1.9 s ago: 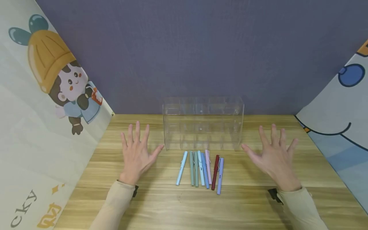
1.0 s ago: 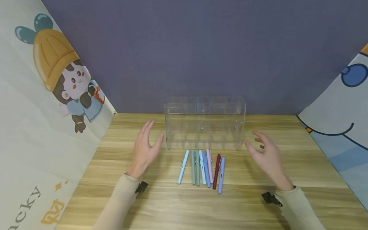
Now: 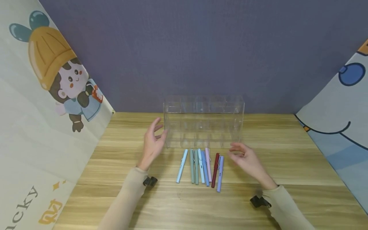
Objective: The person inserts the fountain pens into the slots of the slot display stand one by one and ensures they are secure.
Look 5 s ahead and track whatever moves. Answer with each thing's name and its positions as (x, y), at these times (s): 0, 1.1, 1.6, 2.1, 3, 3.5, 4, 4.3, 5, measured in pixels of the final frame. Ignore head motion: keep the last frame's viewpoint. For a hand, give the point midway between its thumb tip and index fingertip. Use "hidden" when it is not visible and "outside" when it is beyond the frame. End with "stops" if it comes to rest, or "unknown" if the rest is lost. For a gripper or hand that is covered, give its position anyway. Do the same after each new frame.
lavender fountain pen: (220, 174) (220, 172) (227, 171) (230, 169) (227, 161) (225, 152) (227, 145) (225, 139) (221, 128)
right hand: (232, 150) (221, 161) (223, 159) (225, 161) (226, 148) (228, 139) (229, 134) (229, 131) (229, 120)

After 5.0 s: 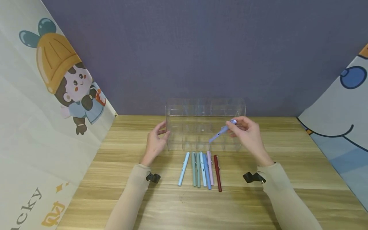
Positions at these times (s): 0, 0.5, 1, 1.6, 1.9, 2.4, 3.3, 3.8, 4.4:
lavender fountain pen: (223, 131) (218, 124) (213, 118) (206, 106) (203, 100) (196, 94) (186, 100) (184, 101) (183, 103)
right hand: (230, 123) (227, 116) (222, 109) (216, 97) (213, 92) (205, 86) (194, 93) (191, 96) (190, 97)

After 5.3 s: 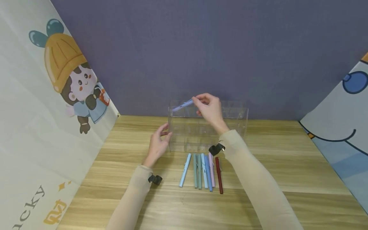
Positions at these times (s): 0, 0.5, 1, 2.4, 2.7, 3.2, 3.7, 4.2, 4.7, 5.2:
right hand: (195, 98) (195, 97) (195, 97) (194, 98) (195, 98) (198, 101) (202, 112) (204, 127) (210, 143) (219, 154)

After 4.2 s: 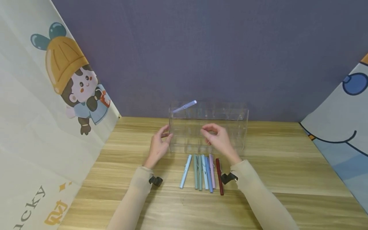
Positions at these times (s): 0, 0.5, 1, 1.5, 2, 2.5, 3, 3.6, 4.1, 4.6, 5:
dark red fountain pen: (220, 176) (220, 176) (220, 176) (219, 177) (221, 177) (222, 178) (218, 177) (216, 169) (216, 165) (217, 157) (216, 147)
right hand: (203, 130) (209, 146) (218, 158) (219, 165) (219, 166) (218, 166) (217, 163) (219, 154) (219, 150) (222, 141) (224, 135)

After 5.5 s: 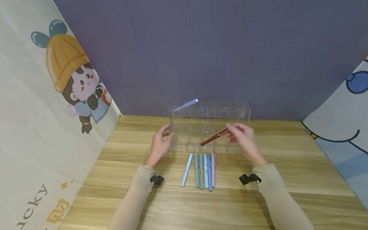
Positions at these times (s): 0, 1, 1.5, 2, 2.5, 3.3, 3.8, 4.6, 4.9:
dark red fountain pen: (216, 137) (219, 114) (220, 105) (213, 101) (210, 98) (200, 105) stops
right hand: (229, 128) (235, 114) (236, 104) (227, 97) (224, 92) (210, 97) (210, 95) (213, 95) (213, 98)

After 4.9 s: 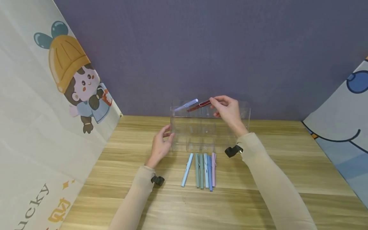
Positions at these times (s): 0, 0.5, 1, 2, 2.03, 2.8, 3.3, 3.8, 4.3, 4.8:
right hand: (213, 99) (212, 100) (215, 101) (220, 131) (220, 131) (219, 147) (215, 157) (216, 161) (217, 163) (219, 160)

